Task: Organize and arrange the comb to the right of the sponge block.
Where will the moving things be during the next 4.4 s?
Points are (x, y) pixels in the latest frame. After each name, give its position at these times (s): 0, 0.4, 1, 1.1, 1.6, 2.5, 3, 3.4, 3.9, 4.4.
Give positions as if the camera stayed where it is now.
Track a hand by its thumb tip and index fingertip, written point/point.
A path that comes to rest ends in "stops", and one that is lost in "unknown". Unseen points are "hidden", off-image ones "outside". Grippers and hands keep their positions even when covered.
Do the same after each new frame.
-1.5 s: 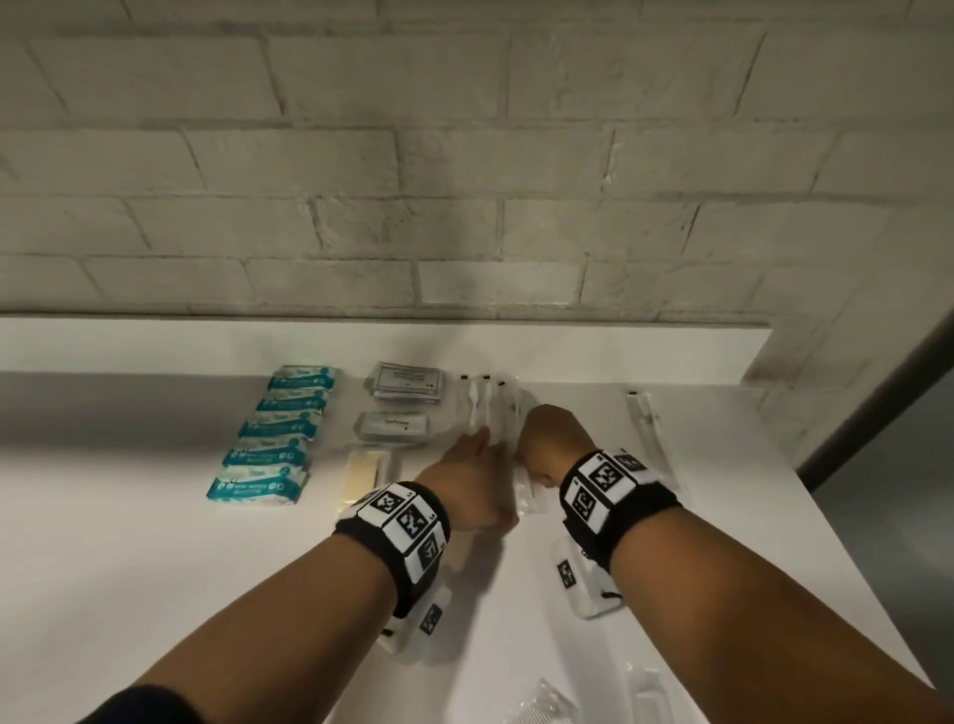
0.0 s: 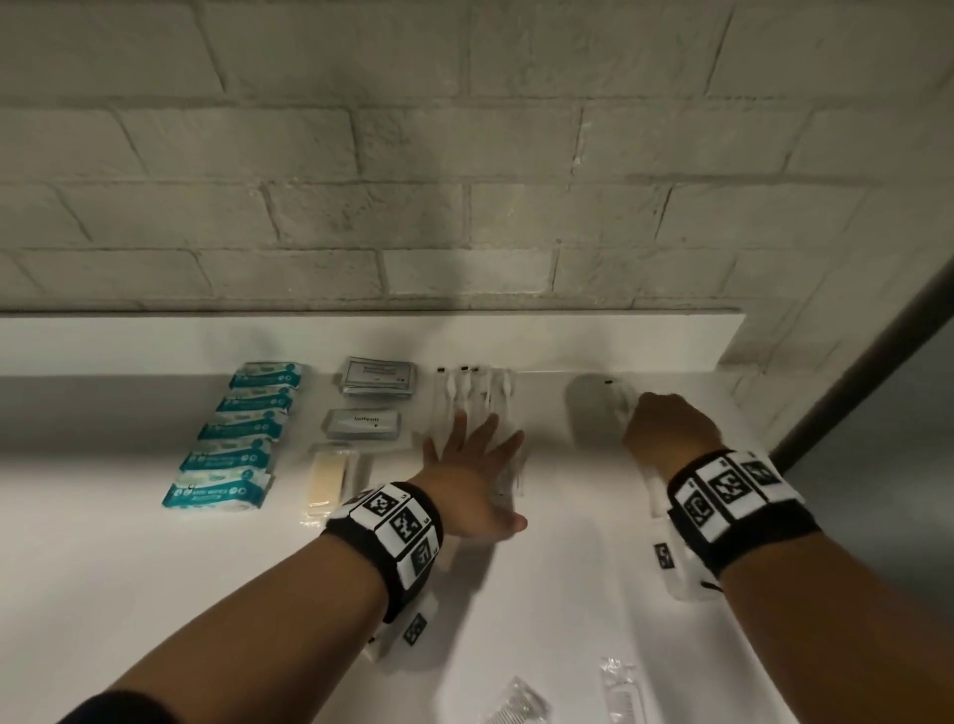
white comb in clear wrapper: (514, 705) (514, 705) (514, 705) (514, 705) outside outside outside outside (525, 604) (699, 489)
wrapped toothbrush: (634, 436) (536, 427) (529, 433) (528, 420) stops
left hand: (522, 524)/(520, 430) (524, 525)/(522, 439) (524, 528)/(519, 433) (531, 535)/(520, 438) outside/(501, 687) outside outside outside/(355, 719) (506, 605)/(516, 591) (643, 459)/(644, 469)
right hand: (637, 425)/(638, 417) (538, 434)/(553, 439) (535, 430)/(551, 433) (555, 446)/(570, 452) outside outside outside outside (652, 636)/(663, 593) (721, 446)/(729, 443)

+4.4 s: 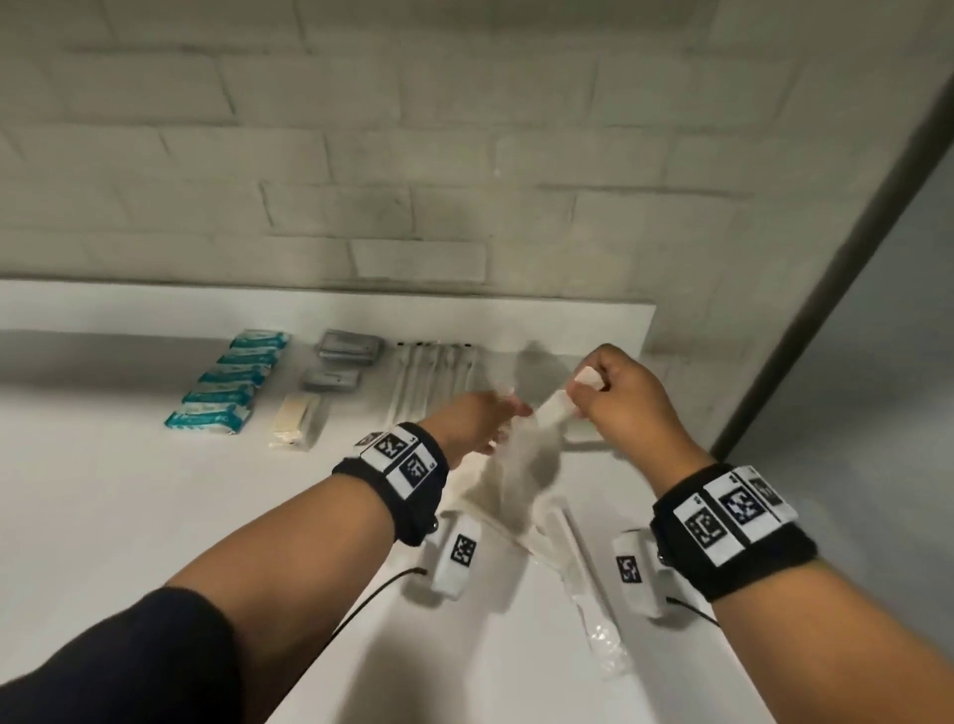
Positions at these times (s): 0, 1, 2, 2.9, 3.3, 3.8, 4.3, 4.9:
white comb in clear wrapper: (549, 415) (523, 409) (529, 414) stops
white comb in clear wrapper: (584, 585) (584, 585) (590, 587) (583, 479) (591, 457) (569, 428) stops
white comb in clear wrapper: (504, 525) (504, 525) (504, 525) (504, 525) (504, 525) (504, 525) (547, 551) (653, 447)
left hand: (522, 399)/(530, 413) (507, 439)/(503, 439) (513, 444)/(512, 413) (514, 445)/(512, 411) (543, 442)/(539, 417) (536, 434)/(532, 423) (530, 434)/(534, 423) (522, 430)/(534, 421)
right hand: (574, 387)/(578, 383) (537, 449)/(543, 424) (543, 536)/(566, 478) (563, 430)/(574, 407) (591, 461)/(575, 427) (567, 440)/(564, 393) (513, 543)/(532, 525) (653, 462)/(651, 443)

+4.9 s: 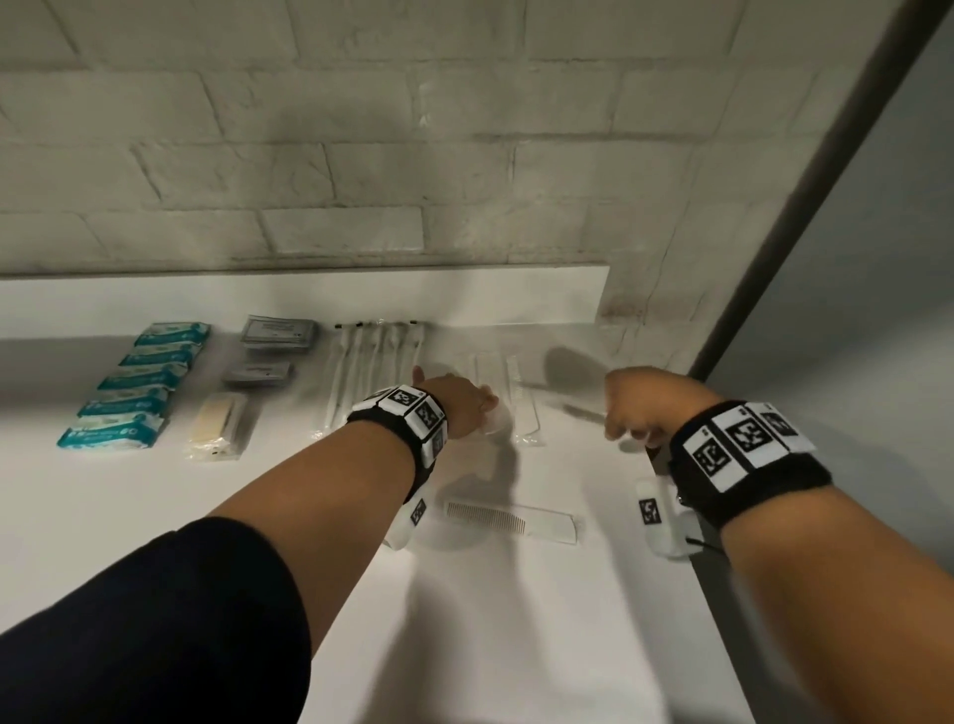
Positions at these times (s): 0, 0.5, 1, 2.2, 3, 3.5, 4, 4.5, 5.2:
white comb in clear wrapper: (522, 400) (522, 400) (518, 392) hidden (521, 377) (521, 377) (524, 380) (524, 386) (509, 379)
white comb in clear wrapper: (611, 422) (585, 420) (562, 401) (559, 386) (559, 386) (560, 376) (557, 381) (559, 381) (552, 373)
white comb in clear wrapper: (514, 521) (514, 521) (514, 521) (608, 415) (596, 395) (594, 392) (585, 385) (588, 382) (583, 376)
left hand: (475, 412)/(488, 400) (505, 406)/(501, 394) (525, 418)/(518, 399) (518, 396)/(523, 395) (569, 422)/(553, 407) (570, 422)/(559, 396) (527, 412)/(526, 404) (505, 404)/(507, 379) (460, 421)/(471, 390)
right hand: (612, 435)/(610, 415) (596, 423)/(564, 388) (566, 408)/(560, 401) (618, 433)/(628, 431) (595, 408)/(587, 353) (600, 417)/(585, 368) (569, 429)/(555, 403) (572, 414)/(542, 385) (527, 427)/(501, 393)

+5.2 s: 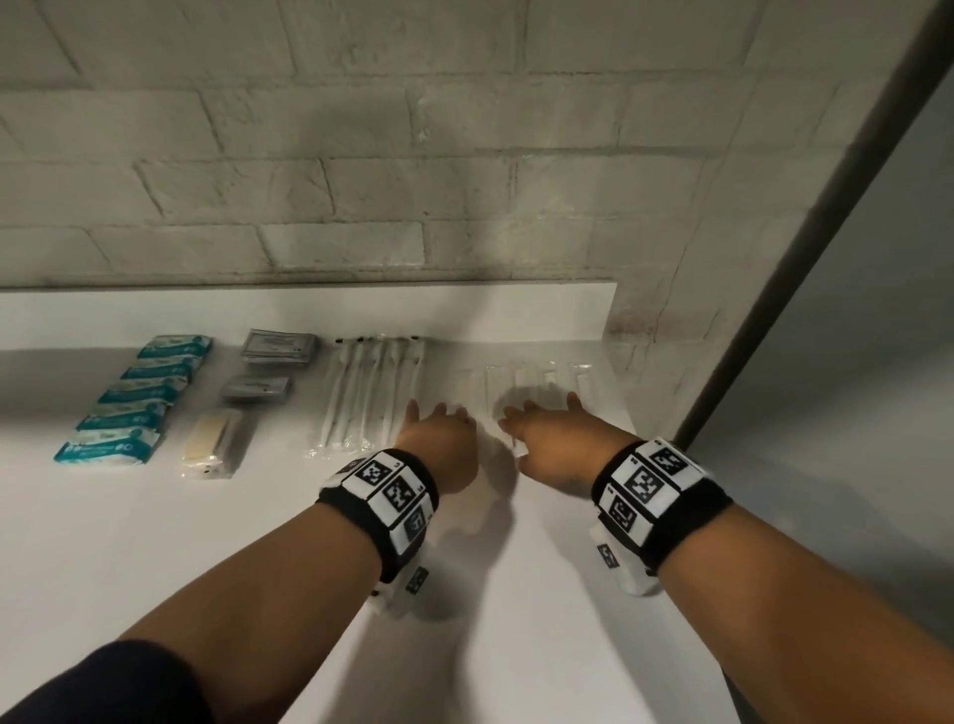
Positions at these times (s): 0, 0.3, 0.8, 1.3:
left hand: (457, 444)/(471, 410) (451, 446)/(468, 407) (495, 453)/(517, 417) (543, 464)/(566, 428)
right hand: (526, 453)/(501, 415) (511, 456)/(491, 422) (560, 448)/(548, 421) (617, 457)/(600, 430)

